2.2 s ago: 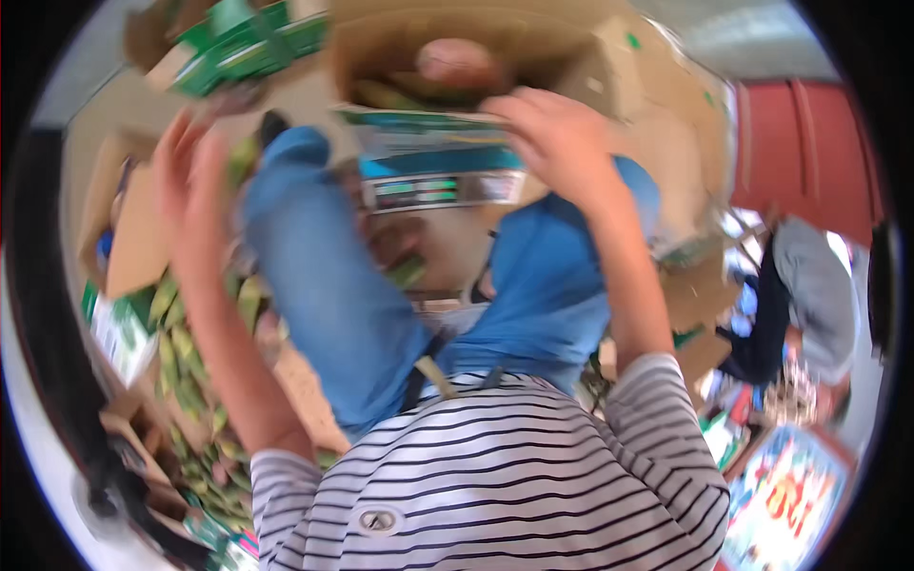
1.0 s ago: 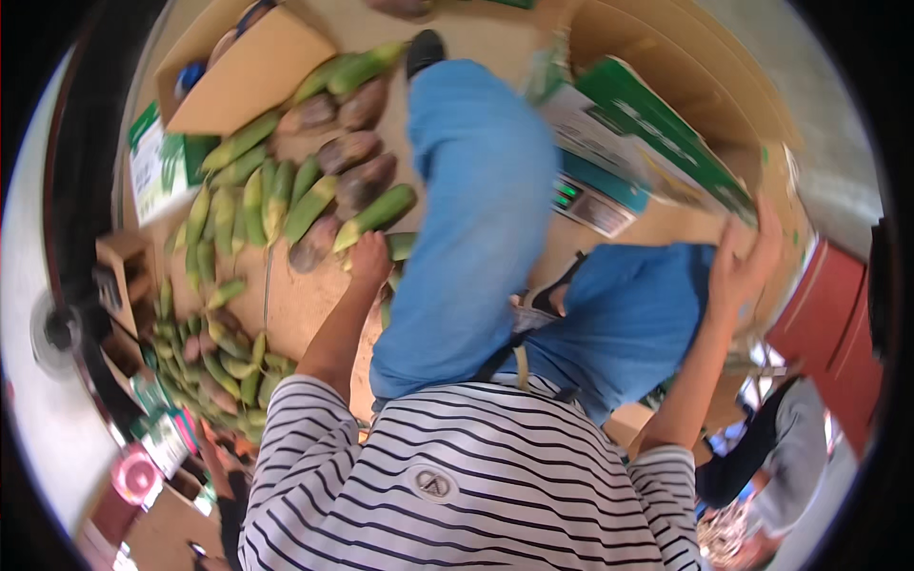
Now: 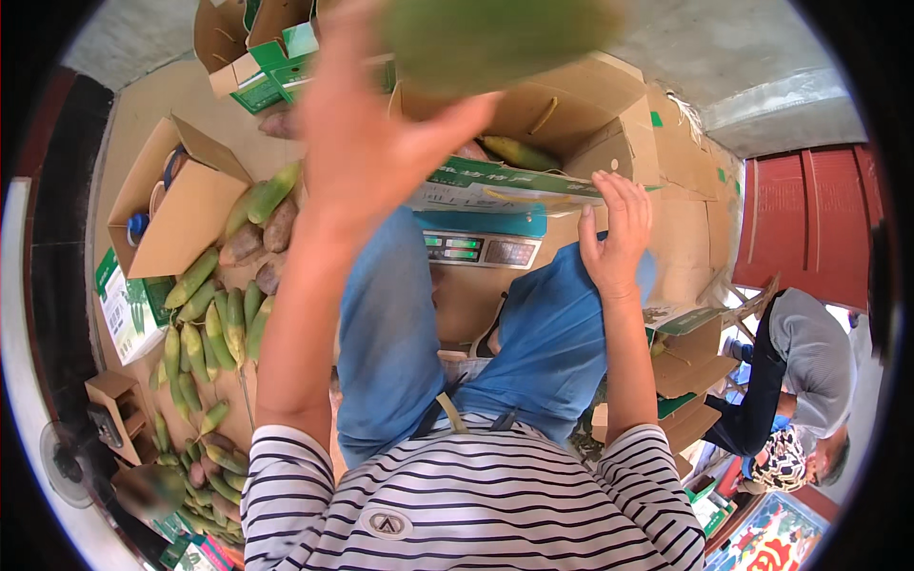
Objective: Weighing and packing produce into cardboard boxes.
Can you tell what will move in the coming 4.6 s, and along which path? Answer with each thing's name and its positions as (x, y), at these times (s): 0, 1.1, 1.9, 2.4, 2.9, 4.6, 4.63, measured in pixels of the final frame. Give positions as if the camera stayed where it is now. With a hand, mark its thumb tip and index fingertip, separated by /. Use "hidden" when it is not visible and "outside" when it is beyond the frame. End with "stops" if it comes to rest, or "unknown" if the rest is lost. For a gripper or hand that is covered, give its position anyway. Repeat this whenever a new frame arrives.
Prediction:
green printed cardboard box: (521, 136) (521, 136) (521, 136) (518, 154) (541, 146) (693, 283) (689, 273)
green radish: (493, 36) hidden (502, 156) hidden hidden hidden hidden
purple radish: hidden (318, 370) (553, 140) (578, 153) (578, 153) hidden hidden
left hand: (475, 87)/(420, 5) (334, 371)/(315, 371) (529, 123)/(534, 50) (496, 188)/(507, 156) (516, 172)/(529, 146) (268, 193)/(266, 163) (243, 234)/(237, 210)
right hand: (593, 208)/(599, 176) (589, 199)/(591, 174) (584, 213)/(581, 190) (589, 189)/(590, 170) (617, 72)/(633, 35) (748, 311)/(748, 316) (749, 292)/(748, 298)

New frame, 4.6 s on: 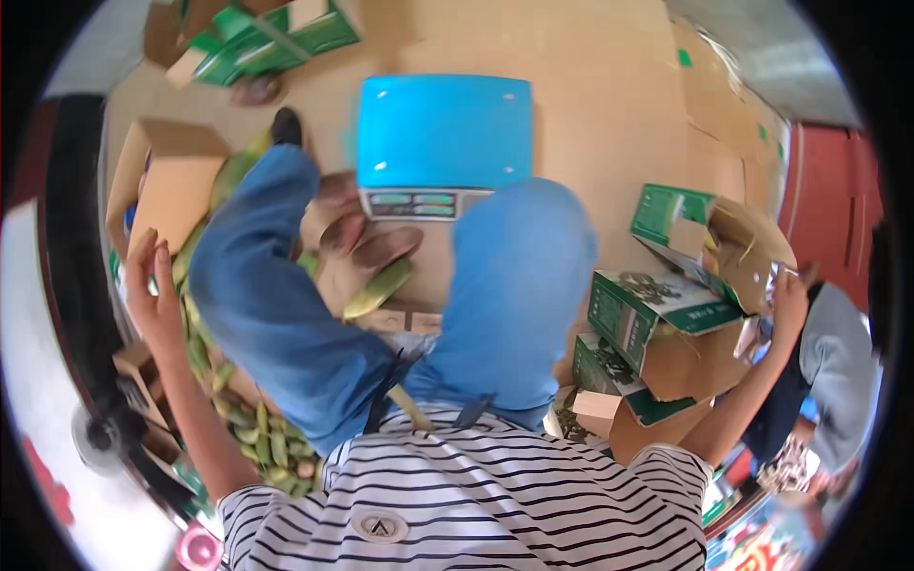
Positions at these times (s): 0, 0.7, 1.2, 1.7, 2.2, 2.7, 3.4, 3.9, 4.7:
green printed cardboard box: (710, 243) (590, 211) (590, 211) (590, 211) (590, 211) (590, 211) hidden hidden hidden
green printed cardboard box: (317, 21) (317, 21) (317, 21) outside (414, 42) (384, 95) (417, 94) stops
green radish: hidden hidden hidden hidden hidden hidden (347, 344) (356, 333) (152, 249)
left hand: (175, 253)/(167, 233) (302, 335)/(295, 326) (202, 273)/(175, 253) (268, 261)/(246, 226) (236, 224)/(171, 195) (280, 191)/(280, 171) (347, 335)/(330, 321) (372, 339)/(343, 328) (166, 279)/(181, 221)
right hand: (782, 278)/(780, 284) (467, 174)/(483, 166) (338, 11)/(354, 7) outside outside (471, 69)/(481, 8) (487, 149)/(460, 134) (513, 144)/(475, 125) (528, 172)/(465, 140)

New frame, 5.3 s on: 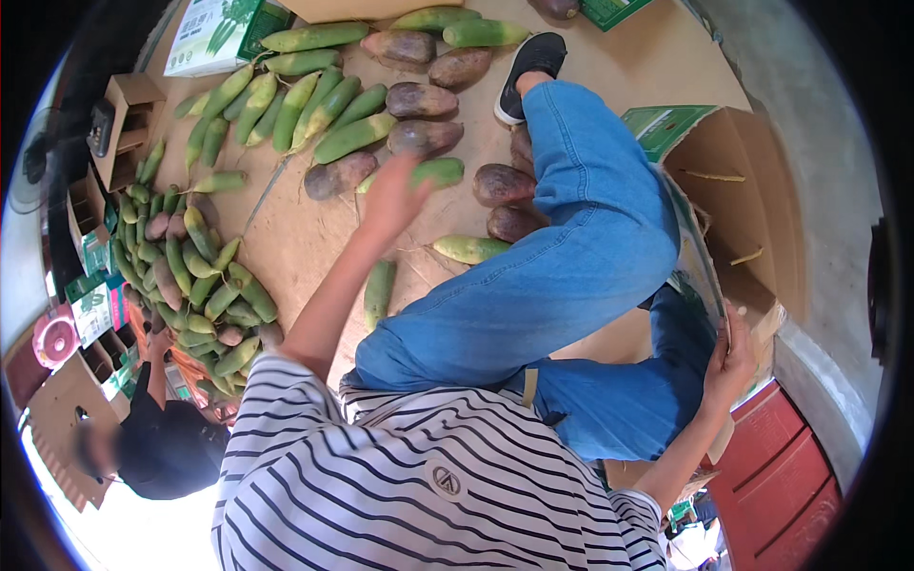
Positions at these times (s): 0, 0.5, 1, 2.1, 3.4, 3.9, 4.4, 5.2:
green radish: (378, 293) (385, 270) (812, 208) hidden hidden hidden hidden hidden
purple radish: (340, 174) (340, 174) (340, 174) (355, 182) (686, 191) stops
green radish: (353, 137) (353, 137) (353, 137) (353, 137) (353, 137) (360, 144) (383, 178) hidden
left hand: (439, 190)/(423, 169) (395, 271)/(376, 248) (788, 283)/(787, 155) (361, 214)/(328, 191) (631, 168)/(631, 120) (357, 172)/(337, 154) (393, 184)/(384, 190) (504, 156)/(488, 136)

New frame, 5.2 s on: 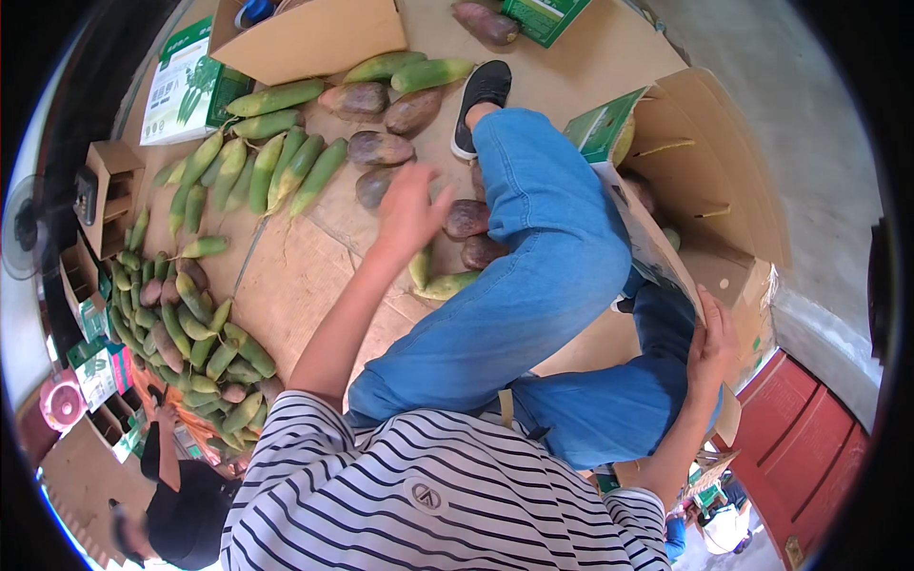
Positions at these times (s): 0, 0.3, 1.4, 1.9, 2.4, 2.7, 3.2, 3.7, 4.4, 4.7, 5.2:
long green radish: (420, 263) (422, 231) (662, 192) stops
green radish: (296, 170) (296, 170) (296, 170) (301, 166) (318, 178) (510, 159) hidden hidden hidden hidden hidden
green radish: (318, 176) (318, 176) (318, 176) (318, 176) (318, 176) (318, 176) (318, 176) (327, 184) (600, 115) (672, 235) (672, 235)
left hand: (462, 195)/(444, 178) (437, 258)/(408, 250) (557, 117)/(546, 71) (299, 199)/(276, 184) (324, 186)/(323, 197) (470, 210)/(460, 155) (415, 162)/(399, 141) (357, 211)/(338, 213) (608, 198)/(625, 134) (623, 237)/(654, 187) (644, 214)/(654, 178)
right hand: (706, 329)/(704, 291) (710, 323)/(707, 290) (695, 325)/(696, 289) (708, 327)/(706, 291) (711, 332)/(711, 298) (688, 324)/(693, 290) (698, 330)/(700, 294) (688, 338)/(695, 299) (680, 319)/(687, 292) (683, 316)/(690, 293) (692, 316)/(716, 298)

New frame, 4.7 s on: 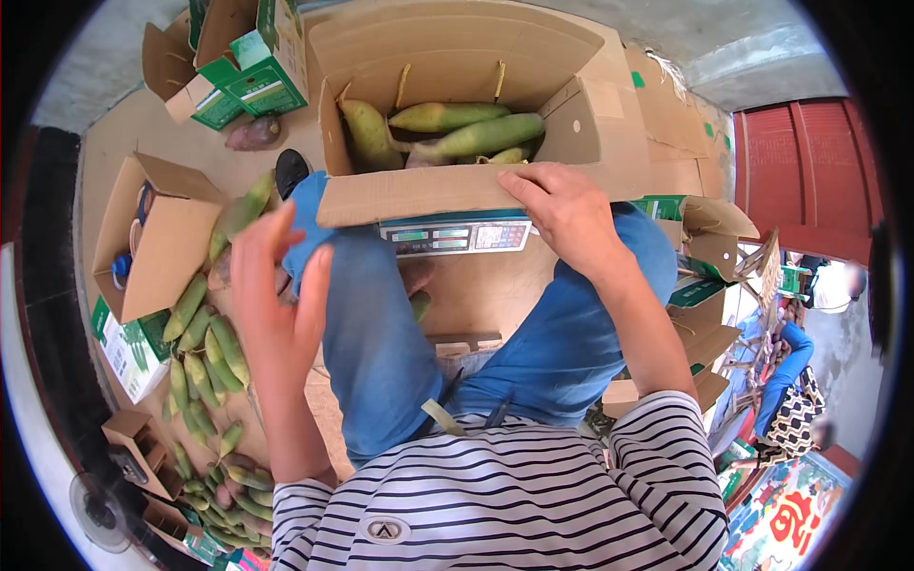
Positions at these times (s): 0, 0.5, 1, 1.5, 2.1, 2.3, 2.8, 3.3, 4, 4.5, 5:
pale-tipped green radish: (404, 323) (404, 323) (404, 323) (404, 323) (404, 323) (404, 323) (303, 338) (315, 350) stops
purple radish: (361, 276) (361, 276) (361, 276) (361, 276) (340, 285) (335, 287) (319, 293) stops
thick green radish: (236, 217) (236, 217) (236, 217) (236, 217) (236, 217) (236, 217) (236, 217) (245, 211) (281, 255) stops
green radish: (218, 348) (218, 348) (218, 348) (218, 348) (218, 348) (218, 348) (218, 348) (218, 348) (224, 339) (246, 315) (246, 315)
green radish: (210, 360) (210, 360) (210, 360) (210, 360) (210, 360) (210, 360) (210, 360) (210, 360) (206, 356) (275, 365) (275, 365)
small green radish: hidden hidden hidden hidden hidden hidden (212, 380) (212, 380) (212, 380) (205, 382) (206, 408)
pale green radish: hidden hidden hidden hidden (196, 380) (196, 380) (196, 380) (196, 380) (196, 380) (196, 380) (227, 365)
left hand: (323, 248)/(292, 202) (334, 208)/(319, 176) (239, 207)/(249, 188) (221, 216)/(229, 193) (369, 320)/(359, 305) (380, 316)/(364, 302) (336, 317)/(306, 303) (265, 235)/(240, 222) (243, 351)/(230, 356) (235, 370)/(231, 373) (246, 370)/(228, 364)
right hand: (532, 201)/(509, 180) (516, 200)/(516, 163) (546, 183)/(547, 159) (517, 232)/(513, 214) (407, 269)/(414, 274) (407, 258)/(414, 263) (416, 247)/(423, 247) (417, 218)/(424, 213) (405, 238)/(413, 214) (304, 338)/(274, 320) (298, 332)/(273, 318)

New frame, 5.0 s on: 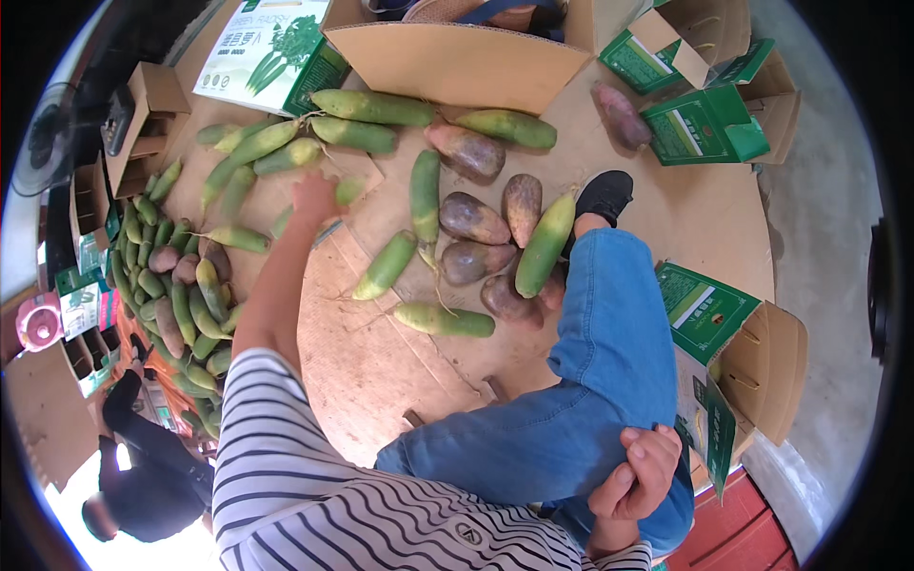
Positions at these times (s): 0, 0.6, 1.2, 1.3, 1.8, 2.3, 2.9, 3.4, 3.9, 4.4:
green printed cardboard box: (686, 542) (686, 542) (686, 542) (686, 542) (686, 542) (686, 542) (686, 542) (686, 542) (660, 515) (653, 507)
small green radish: (286, 221) (379, 244) hidden hidden hidden hidden hidden hidden hidden hidden
pale green radish: (340, 193) (368, 276) (368, 276) (368, 276) hidden hidden hidden hidden hidden hidden
long green radish: (374, 107) (381, 108) (384, 206) (389, 211) (453, 192) hidden hidden hidden hidden hidden
left hand: (346, 216)/(335, 186) (356, 116)/(357, 91) (390, 228)/(361, 228) (395, 240)/(367, 241) (443, 239)/(422, 208) (697, 420)/(719, 385) (668, 405)/(684, 384) (673, 389)/(686, 367) (672, 393)/(683, 372) (675, 405)/(683, 383)
right hand: (628, 470)/(636, 447) (621, 471)/(619, 462) (616, 450)/(621, 441) (620, 447)/(626, 436) (623, 492)/(649, 489) (698, 519)/(711, 513) (679, 502)/(681, 499) (644, 536)/(660, 537) (639, 513)/(643, 509) (632, 507)/(633, 503)

